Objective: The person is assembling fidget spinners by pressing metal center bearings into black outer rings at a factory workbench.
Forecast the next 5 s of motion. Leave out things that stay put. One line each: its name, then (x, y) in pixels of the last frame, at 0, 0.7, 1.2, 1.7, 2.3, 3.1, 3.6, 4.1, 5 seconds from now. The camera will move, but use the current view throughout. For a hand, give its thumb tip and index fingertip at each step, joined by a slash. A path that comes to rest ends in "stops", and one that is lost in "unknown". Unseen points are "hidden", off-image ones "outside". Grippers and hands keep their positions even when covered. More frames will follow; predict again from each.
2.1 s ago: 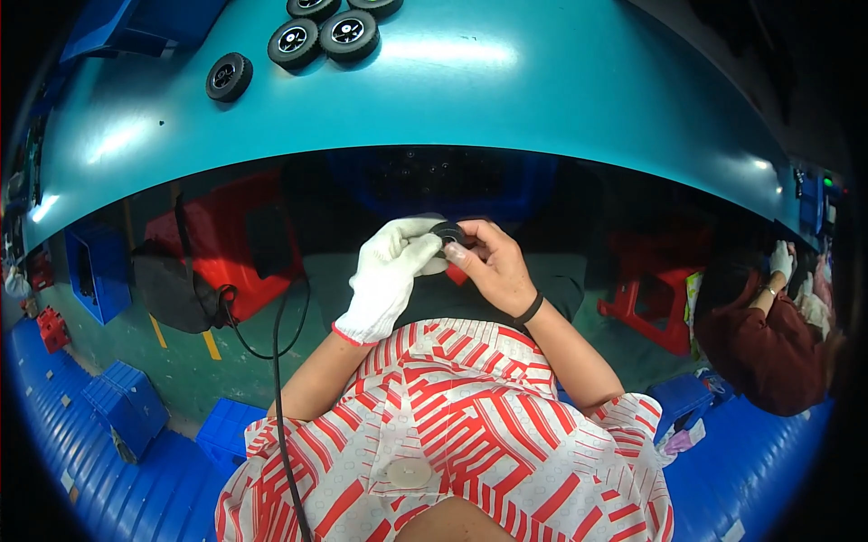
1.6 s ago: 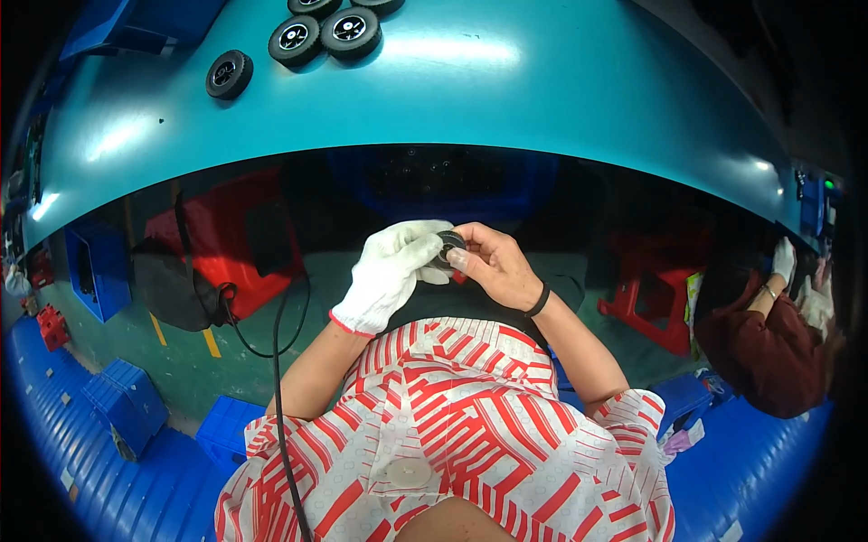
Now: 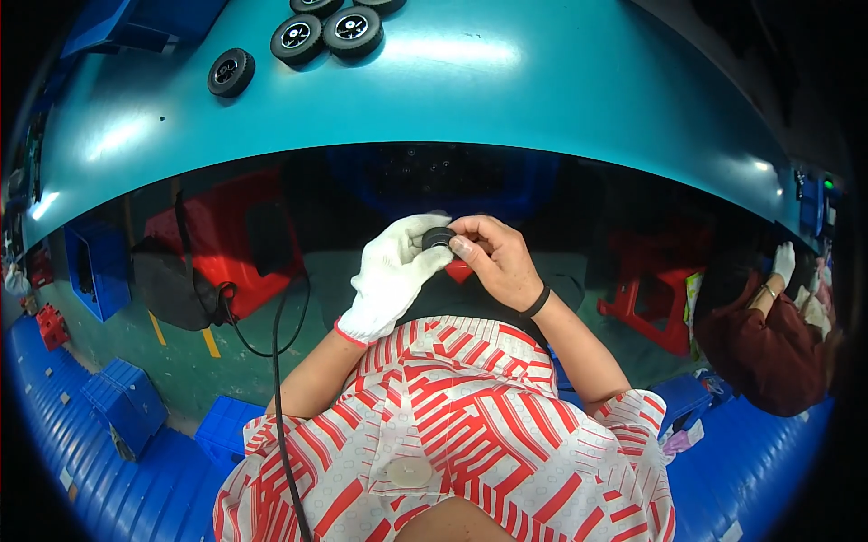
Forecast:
black wheel with chrome hub: (438, 241) (438, 240) (439, 241) (445, 238) (451, 242) (439, 241) (445, 236) (456, 39) (417, 33)
left hand: (447, 249)/(438, 219) (446, 247)/(439, 225) (447, 251)/(439, 223) (443, 250)/(435, 226) (430, 231)/(436, 220) (430, 240)/(442, 219) (413, 224)/(444, 209) (457, 247)/(456, 187) (456, 242)/(461, 194)
right hand: (456, 243)/(454, 229) (459, 246)/(454, 226) (462, 246)/(456, 229) (457, 239)/(452, 219) (450, 254)/(449, 223) (447, 265)/(446, 223) (453, 256)/(459, 216) (463, 90)/(485, 45) (680, 8)/outside

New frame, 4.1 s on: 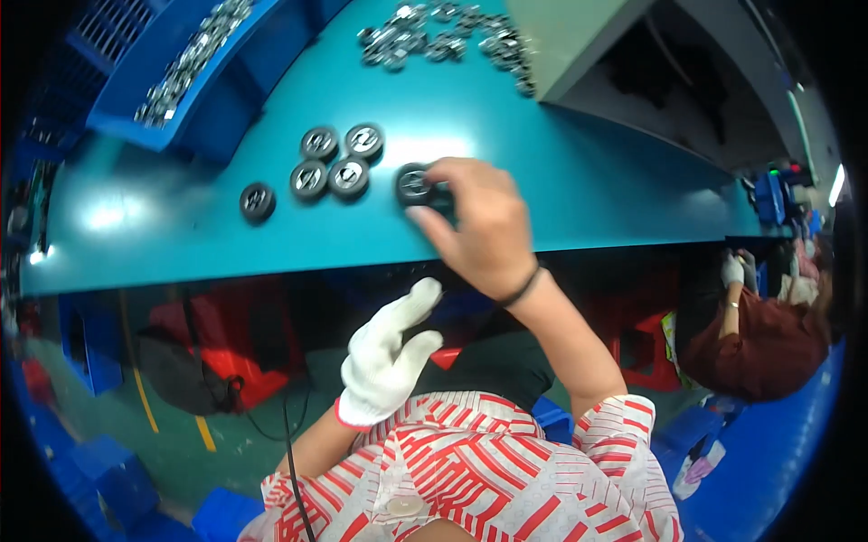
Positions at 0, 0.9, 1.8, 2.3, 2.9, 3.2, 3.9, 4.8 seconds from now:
black wheel with chrome hub: (416, 184) (390, 182) stops
black rubber ring: hidden (586, 82) (437, 334) (433, 322) (433, 345) (428, 341) (406, 314) (445, 290)
left hand: (434, 334)/(428, 289) (434, 331)/(434, 293) (445, 357)/(423, 305) (418, 330)/(433, 309) (429, 356)/(428, 316) (425, 346)/(425, 313) (399, 314)/(403, 293) (439, 299)/(438, 278)
right hand: (426, 216)/(437, 182) (594, 89)/(590, 75) (455, 326)/(439, 313) (439, 344)/(438, 331) (444, 351)/(439, 337) (445, 249)/(448, 232) (434, 145)/(432, 129) (465, 307)/(466, 290)

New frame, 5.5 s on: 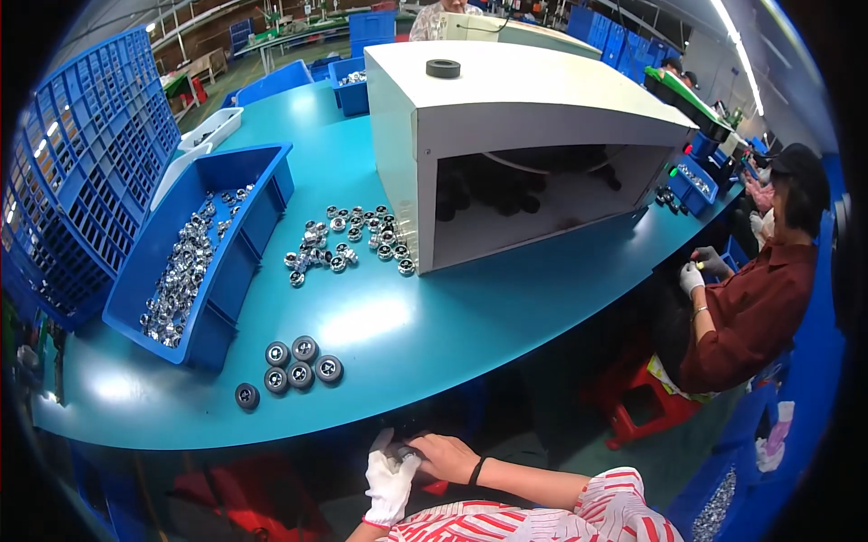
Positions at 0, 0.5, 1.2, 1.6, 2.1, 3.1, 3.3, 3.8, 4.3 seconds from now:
black rubber ring: (400, 453) (404, 473) (416, 473) (419, 473) (414, 473) (415, 463) (409, 460) (411, 464) (419, 467)
left hand: (416, 457)/(400, 436) (405, 473)/(404, 464) (425, 474)/(426, 474) (424, 473)/(419, 469) (423, 475)/(416, 459) (412, 464)/(414, 451) (406, 462)/(407, 448) (416, 463)/(411, 449) (421, 466)/(407, 446)
right hand: (417, 462)/(410, 440) (406, 482)/(409, 470) (428, 479)/(424, 466) (425, 480)/(420, 464) (423, 482)/(421, 465) (428, 457)/(419, 441) (424, 474)/(415, 447) (422, 478)/(416, 453) (421, 479)/(413, 453)

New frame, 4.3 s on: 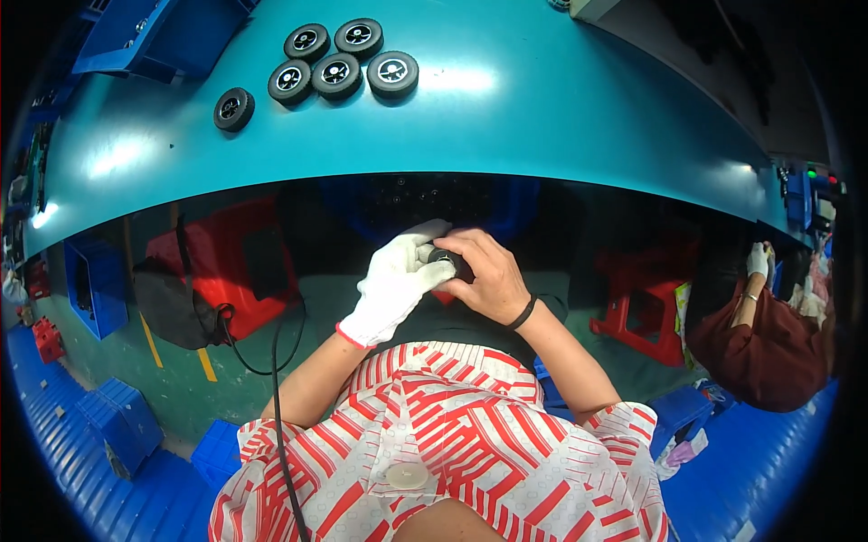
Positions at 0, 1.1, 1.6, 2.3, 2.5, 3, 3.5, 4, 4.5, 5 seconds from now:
black rubber ring: (445, 263) (447, 260) (444, 240) (464, 230) (468, 247) (485, 273) (442, 304) (447, 306) (451, 302) (448, 282)
chrome metal hub: (445, 263) (449, 260) hidden hidden hidden (486, 274) (443, 304) (448, 307) (451, 302) (451, 274)
left hand: (450, 264)/(439, 229) (441, 260)/(441, 228) (445, 255)/(442, 231) (468, 242)/(463, 215) (474, 263)/(476, 233) (471, 277)/(483, 246) (419, 306)/(435, 277) (424, 304)/(439, 278) (428, 304)/(440, 273) (432, 285)/(443, 255)
right hand: (441, 280)/(446, 243) (458, 258)/(450, 242) (453, 252)/(451, 239) (468, 228)/(458, 225) (473, 243)/(465, 237) (504, 280)/(494, 257) (464, 309)/(453, 285) (468, 313)/(457, 287) (474, 307)/(464, 275) (462, 298)/(466, 278)

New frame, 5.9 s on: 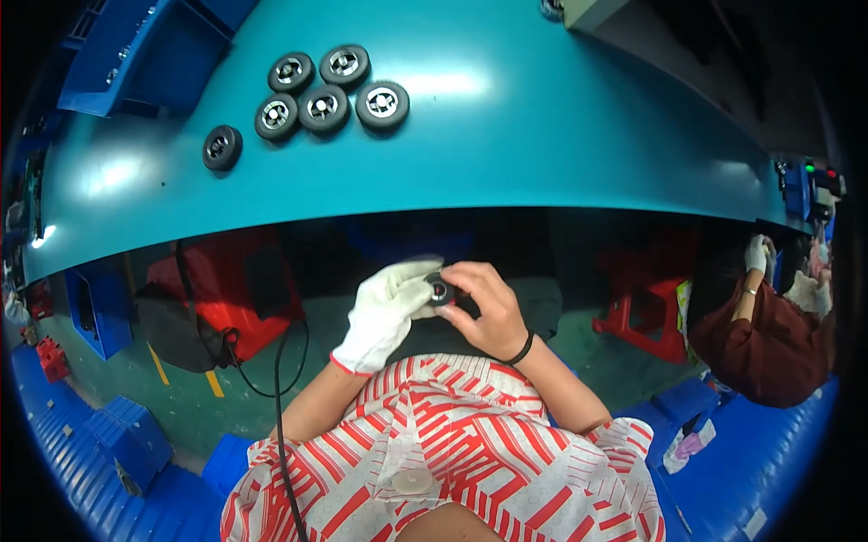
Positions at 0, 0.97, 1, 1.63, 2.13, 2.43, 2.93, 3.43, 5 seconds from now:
bunch of black wheels: (300, 98) (390, 173) (407, 187) hidden hidden hidden hidden hidden hidden
left hand: (427, 286)/(432, 264) (395, 183)/(374, 93) (415, 206)/(396, 112) (414, 237)/(423, 212) (420, 297)/(445, 281) (434, 292)/(443, 274) (444, 253)/(436, 246) (441, 252)/(432, 242) (411, 110)/(418, 68)
right hand: (447, 308)/(452, 276) (429, 191)/(396, 112) (446, 208)/(415, 134) (499, 259)/(501, 243) (817, 245)/(829, 217) (629, 178)/(637, 155) (574, 136)/(575, 137) (560, 131)/(562, 132) (689, 87)/(697, 75)

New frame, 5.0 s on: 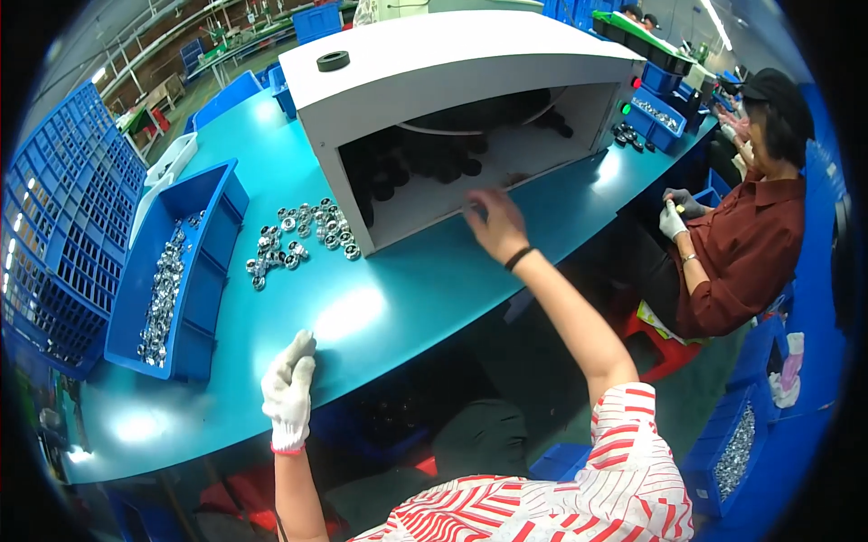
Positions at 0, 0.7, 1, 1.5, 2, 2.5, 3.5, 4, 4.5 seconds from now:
black rubber ring: hidden (440, 217) (342, 351) (292, 368) (284, 363) (304, 379) (361, 403) (375, 415) (372, 418)
chrome metal hub: hidden hidden hidden hidden (322, 263) (344, 331) (374, 399) (384, 411) (380, 420)
left hand: (311, 359)/(307, 335) (316, 365)/(311, 341) (340, 372)/(326, 336) (313, 376)/(288, 339) (302, 375)/(283, 334) (323, 393)/(297, 352) (338, 405)/(371, 393) (348, 416)/(378, 408) (352, 419)/(379, 411)
right hand: (469, 214)/(471, 198) (433, 224)/(438, 209) (352, 358)/(339, 339) (328, 347)/(309, 329) (322, 266)/(319, 256) (349, 338)/(339, 325) (382, 408)/(370, 389) (391, 420)/(380, 402) (386, 427)/(377, 411)

